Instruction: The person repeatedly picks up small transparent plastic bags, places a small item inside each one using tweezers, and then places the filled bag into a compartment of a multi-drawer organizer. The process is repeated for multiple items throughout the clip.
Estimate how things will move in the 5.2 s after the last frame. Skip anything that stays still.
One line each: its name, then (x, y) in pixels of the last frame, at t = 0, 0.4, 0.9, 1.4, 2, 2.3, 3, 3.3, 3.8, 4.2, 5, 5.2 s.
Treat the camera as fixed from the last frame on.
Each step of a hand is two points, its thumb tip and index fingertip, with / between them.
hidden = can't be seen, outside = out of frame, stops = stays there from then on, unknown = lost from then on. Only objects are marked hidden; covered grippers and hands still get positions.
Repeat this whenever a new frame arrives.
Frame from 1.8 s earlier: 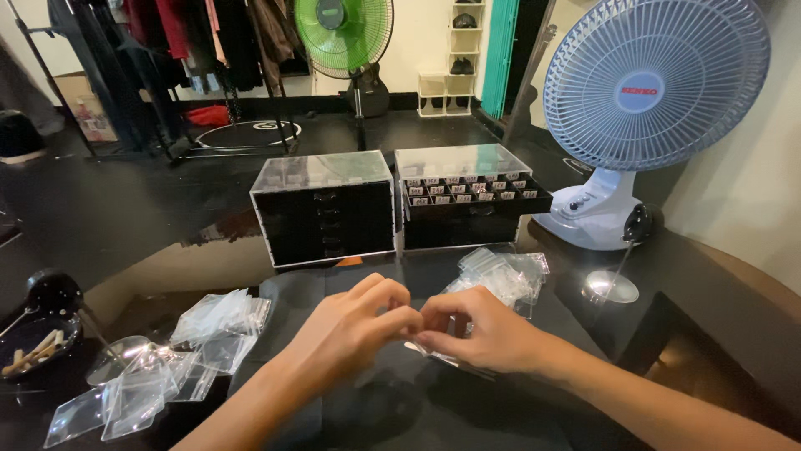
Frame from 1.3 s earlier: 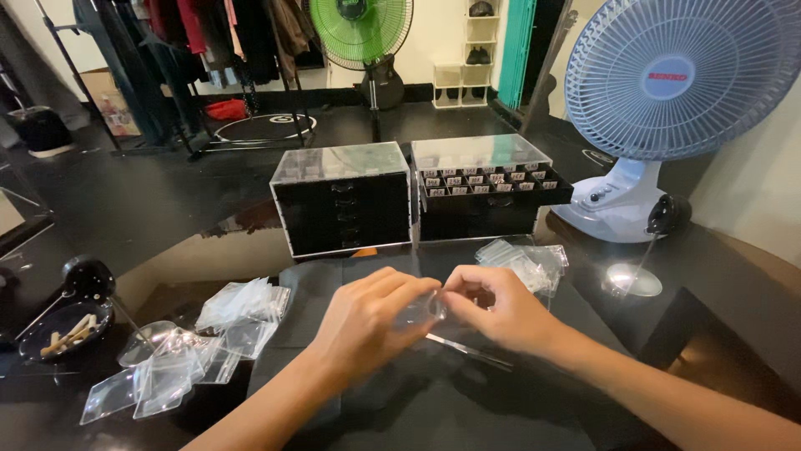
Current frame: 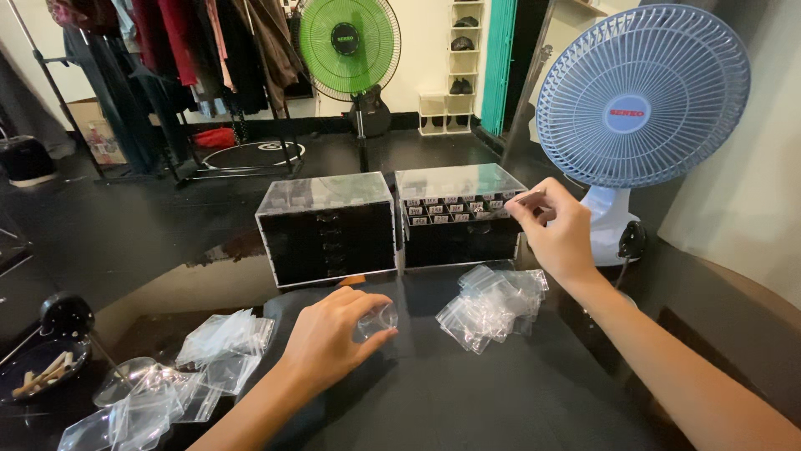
metal tweezers: (516, 202) (515, 202) (514, 203) (514, 203) (507, 204) (444, 273) (453, 377) stops
small clear zip bag: (377, 322) (377, 324) (378, 326) (379, 326) (385, 324) (397, 325) (392, 324) (412, 319) (416, 324) (418, 328) (416, 334) (420, 317)
left hand: (391, 332)/(386, 306) (391, 333)/(386, 309) (394, 336)/(387, 311) (394, 337)/(388, 314) (406, 335)/(396, 317) (418, 338)/(409, 316) (391, 306)/(385, 310) (410, 322)/(405, 323) (414, 325)/(412, 331) (418, 329)/(415, 332) (414, 332)/(415, 339) (399, 312)/(401, 301)
right hand: (510, 204)/(520, 209) (515, 196)/(529, 205) (516, 198)/(528, 206) (513, 200)/(525, 206) (515, 194)/(528, 205) (449, 265)/(463, 267) (433, 371)/(434, 365) (428, 315)/(430, 321) (428, 319)/(430, 329) (428, 324)/(429, 331) (422, 331)/(422, 337) (428, 313)/(426, 312)

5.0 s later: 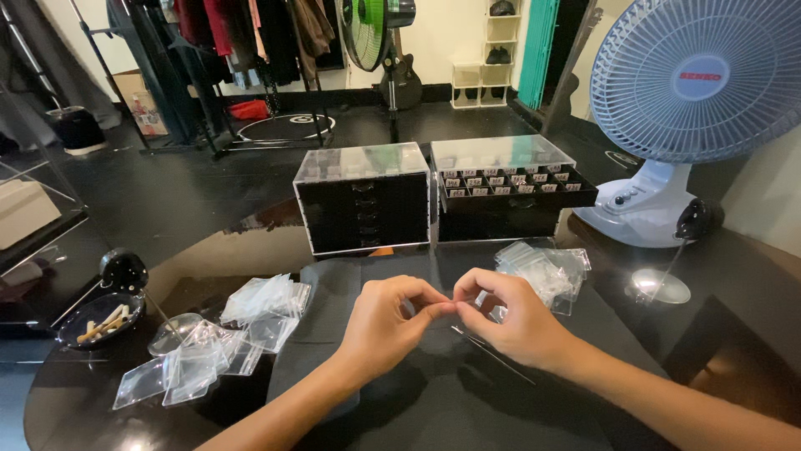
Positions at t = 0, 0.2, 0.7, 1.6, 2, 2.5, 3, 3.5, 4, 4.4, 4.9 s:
metal tweezers: (493, 356) (493, 356) (493, 356) (493, 356) (493, 356) (493, 356) (493, 356) (493, 356) (474, 305) (571, 166) (563, 171)
small clear zip bag: (452, 307) (456, 290) (517, 264) hidden hidden hidden hidden hidden hidden hidden hidden
small clear zip bag: hidden hidden hidden (450, 318) (458, 295) (456, 310) (451, 308) (438, 299) (409, 272) (420, 276) (425, 281)
left hand: (450, 304)/(450, 311) (437, 283)/(438, 273) (277, 284)/(266, 285) (463, 296)/(473, 257) (442, 269)/(462, 258) (456, 304)/(452, 302) (465, 325)/(446, 303) (444, 310)/(446, 286) (422, 285)/(419, 250) (427, 290)/(432, 256) (440, 294)/(434, 265)
right hand: (458, 304)/(458, 310) (465, 287)/(463, 286) (523, 269)/(515, 256) (471, 299)/(467, 285) (465, 297)/(463, 296) (460, 304)/(458, 310) (466, 295)/(466, 299) (469, 289)/(465, 291) (482, 310)/(468, 307) (572, 160)/(581, 159) (552, 173)/(560, 175)

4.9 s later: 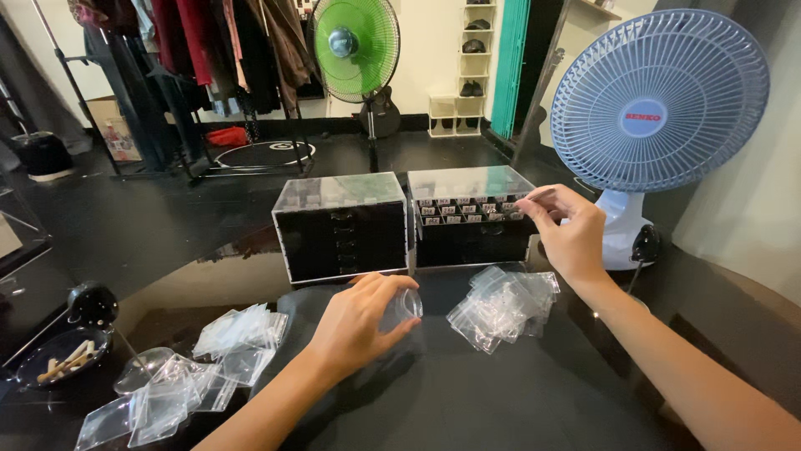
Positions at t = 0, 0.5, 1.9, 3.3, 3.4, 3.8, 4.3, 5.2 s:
metal tweezers: (528, 200) (525, 201) (447, 361) (461, 361) stops
small clear zip bag: (403, 307) (403, 310) (414, 317) (439, 309) (439, 313) (439, 311) (481, 294) hidden
left hand: (418, 320)/(412, 291) (419, 322)/(412, 292) (411, 295)/(410, 281) (432, 309)/(432, 318) (438, 314)/(438, 313) (434, 310)/(435, 313) (311, 269)/(310, 273) (226, 301)/(233, 292)
right hand: (519, 203)/(526, 204) (519, 202)/(524, 205) (448, 369)/(449, 364) (454, 303)/(453, 313) (451, 308)/(450, 316) (446, 306)/(444, 312) (492, 287)/(485, 278) (471, 296)/(464, 284)

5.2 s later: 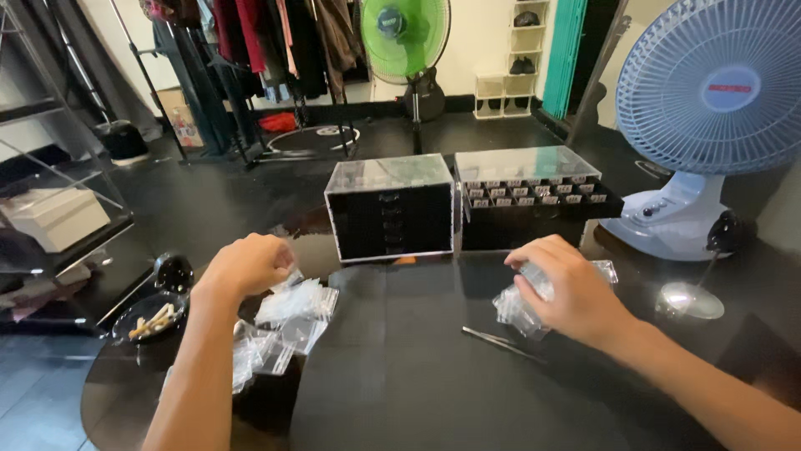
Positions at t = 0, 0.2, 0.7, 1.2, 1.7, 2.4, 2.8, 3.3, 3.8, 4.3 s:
metal tweezers: (503, 345) (503, 345) (503, 345) (503, 345) (503, 345) (503, 345) (501, 337) (575, 195) (584, 184) (590, 180)
small clear zip bag: (288, 278) (366, 261) (479, 351) (473, 336) (472, 339) (482, 310) (455, 294) (440, 288) (444, 292) (444, 294)
left hand: (283, 274)/(289, 266) (349, 254)/(374, 252) (475, 300)/(484, 302) (475, 309)/(482, 299) (478, 308)/(471, 313) (494, 326)/(487, 292) (469, 299)/(467, 275) (453, 297)/(451, 270) (455, 306)/(453, 275) (457, 304)/(455, 274)
right hand: (520, 279)/(513, 267) (507, 288)/(496, 279) (478, 321)/(469, 277) (482, 311)/(477, 311) (481, 320)/(478, 318) (484, 307)/(490, 316) (499, 344)/(506, 338) (567, 204)/(561, 193) (582, 185)/(588, 189) (590, 178)/(599, 181)

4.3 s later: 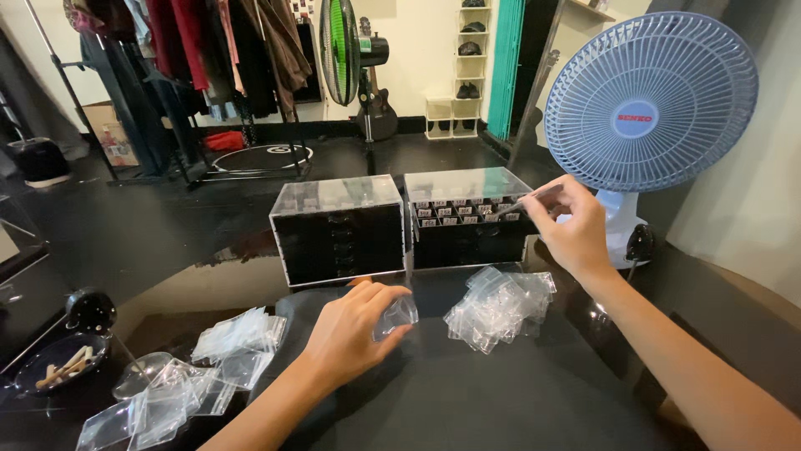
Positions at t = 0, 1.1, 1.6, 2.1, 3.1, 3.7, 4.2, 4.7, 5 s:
metal tweezers: (526, 202) (524, 202) (526, 202) (526, 199) (466, 363) (463, 380) stops
small clear zip bag: (396, 317) (398, 317) (399, 318) (399, 319) (396, 312) (428, 314) (431, 319) stops
left hand: (409, 326)/(406, 296) (411, 330)/(409, 297) (411, 330)/(409, 298) (411, 330)/(409, 298) (401, 301)/(401, 298) (432, 321)/(424, 326) (434, 325)/(426, 330) (431, 319)/(429, 326) (437, 324)/(433, 329)
right hand: (526, 199)/(533, 202) (520, 205)/(525, 209) (522, 206)/(525, 210) (531, 194)/(536, 199) (451, 362)/(443, 360) (439, 316)/(441, 323) stops

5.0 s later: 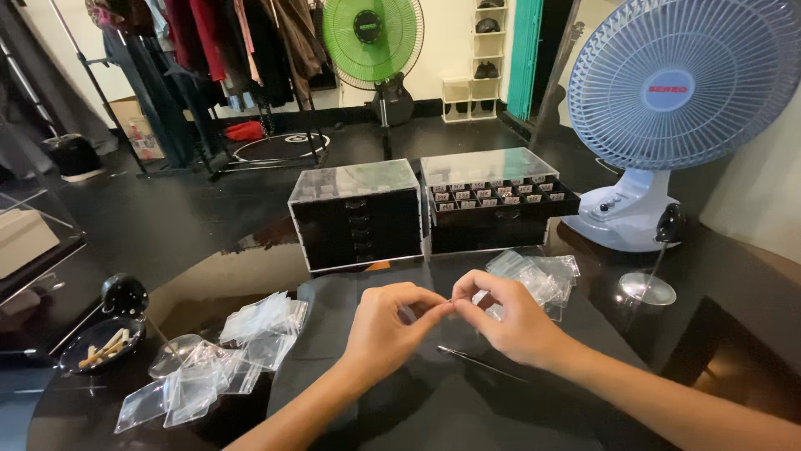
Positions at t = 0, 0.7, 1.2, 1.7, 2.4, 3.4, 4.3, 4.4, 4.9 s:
metal tweezers: (482, 363) (482, 363) (482, 363) (482, 363) (482, 363) (482, 363) (557, 179) (557, 173) (543, 183)
small clear zip bag: (451, 306) (502, 271) hidden hidden hidden hidden hidden hidden hidden
small clear zip bag: hidden hidden (262, 291) (434, 320) (450, 325) (437, 323) (401, 295) stops
left hand: (454, 307)/(451, 313) (264, 313)/(267, 296) (267, 292)/(268, 289) (437, 299)/(437, 288) (417, 315)/(448, 323) (452, 324)/(448, 306) (414, 307)/(410, 275) (419, 306)/(412, 275) (421, 310)/(414, 281)
right hand: (457, 301)/(457, 311) (504, 282)/(498, 254) (482, 281)/(473, 270) (455, 307)/(450, 315) (447, 326)/(473, 335) (450, 313)/(455, 326) (551, 174)/(562, 166) (554, 170)/(572, 170) (538, 183)/(552, 189)

